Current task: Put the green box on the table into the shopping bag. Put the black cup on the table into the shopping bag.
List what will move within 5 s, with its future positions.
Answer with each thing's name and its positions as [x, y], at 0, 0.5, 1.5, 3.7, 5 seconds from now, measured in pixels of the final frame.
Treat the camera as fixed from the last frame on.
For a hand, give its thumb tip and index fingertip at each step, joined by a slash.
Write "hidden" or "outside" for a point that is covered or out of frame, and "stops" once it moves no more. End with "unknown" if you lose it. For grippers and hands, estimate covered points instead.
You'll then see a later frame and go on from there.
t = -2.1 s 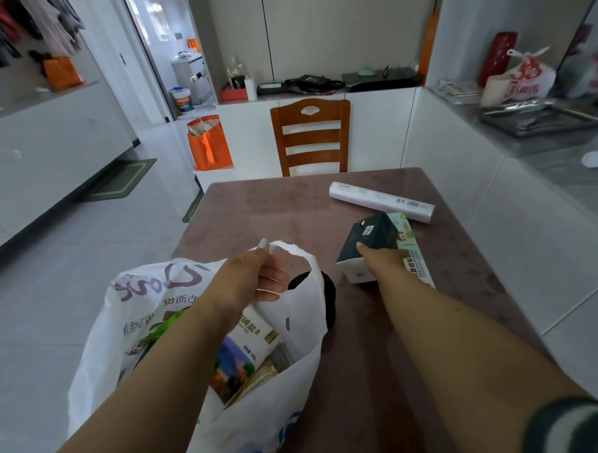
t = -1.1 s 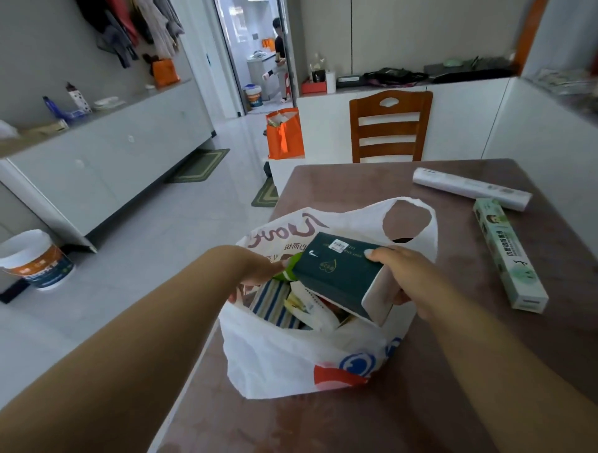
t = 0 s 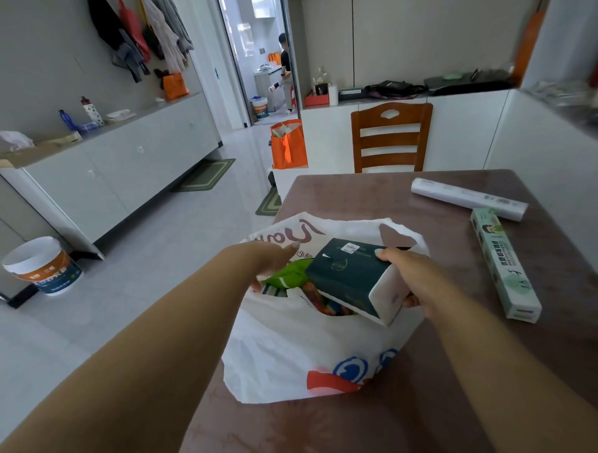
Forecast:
dark green box: [359, 279] [343, 273] [341, 252] stops
black cup with label: [402, 252] [402, 252] [402, 252] [427, 199] [388, 269]
white plastic shopping bag: [318, 316] [318, 320] [320, 315] [305, 322] [354, 252]
left hand: [298, 241]/[275, 246] [273, 281]/[241, 274] [266, 238]/[269, 239] [246, 228]/[262, 234] [279, 116]/[295, 127]
right hand: [375, 250]/[386, 262] [362, 244]/[369, 258] [325, 252]/[326, 261] [455, 172]/[447, 186] [433, 121]/[437, 95]

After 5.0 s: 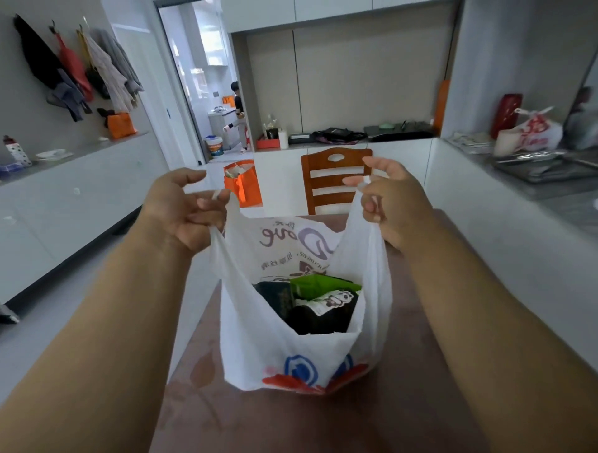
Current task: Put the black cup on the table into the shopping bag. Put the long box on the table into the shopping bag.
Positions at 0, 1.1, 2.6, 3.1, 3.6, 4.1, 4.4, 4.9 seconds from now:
long light green box: [451, 308] [451, 308] [485, 290] [538, 304] [523, 285] [418, 273] [379, 268] [334, 263]
white wrapped roll: [414, 238] [414, 238] [523, 269] [588, 300] [582, 280] [379, 183] [345, 193] [325, 286]
white plastic shopping bag: [304, 308] [301, 306] [301, 306] [301, 306] [301, 306] [339, 317] [330, 317] [329, 317]
left hand: [211, 183]/[229, 193] [475, 233]/[486, 231] [503, 260]/[502, 272] [528, 269]/[568, 286] [507, 226]/[523, 268] [287, 238]/[251, 218] [270, 221]/[270, 227] [233, 187]/[247, 208]
right hand: [362, 187]/[363, 162] [469, 238]/[471, 250] [539, 290]/[541, 291] [574, 284]/[548, 264] outside/[528, 242] [356, 194]/[377, 157] [320, 221]/[363, 153] [338, 298]/[314, 248]

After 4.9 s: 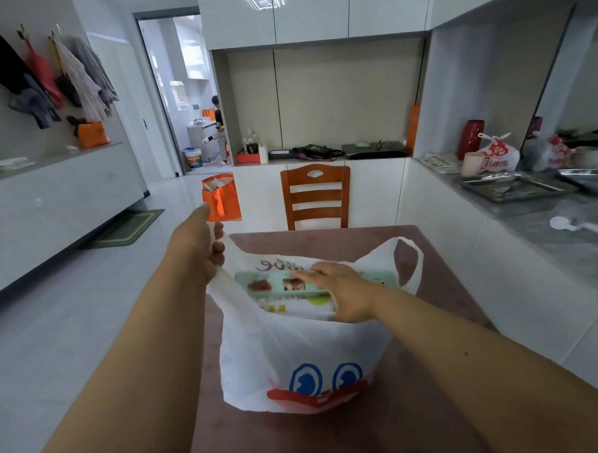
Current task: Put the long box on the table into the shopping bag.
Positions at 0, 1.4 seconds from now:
long light green box: [313, 282] [352, 259]
white wrapped roll: [304, 305] [363, 281]
white plastic shopping bag: [308, 336] [352, 306]
left hand: [210, 206]/[223, 226] [305, 206]/[293, 213]
right hand: [317, 318]/[293, 268] [402, 209]/[413, 197]

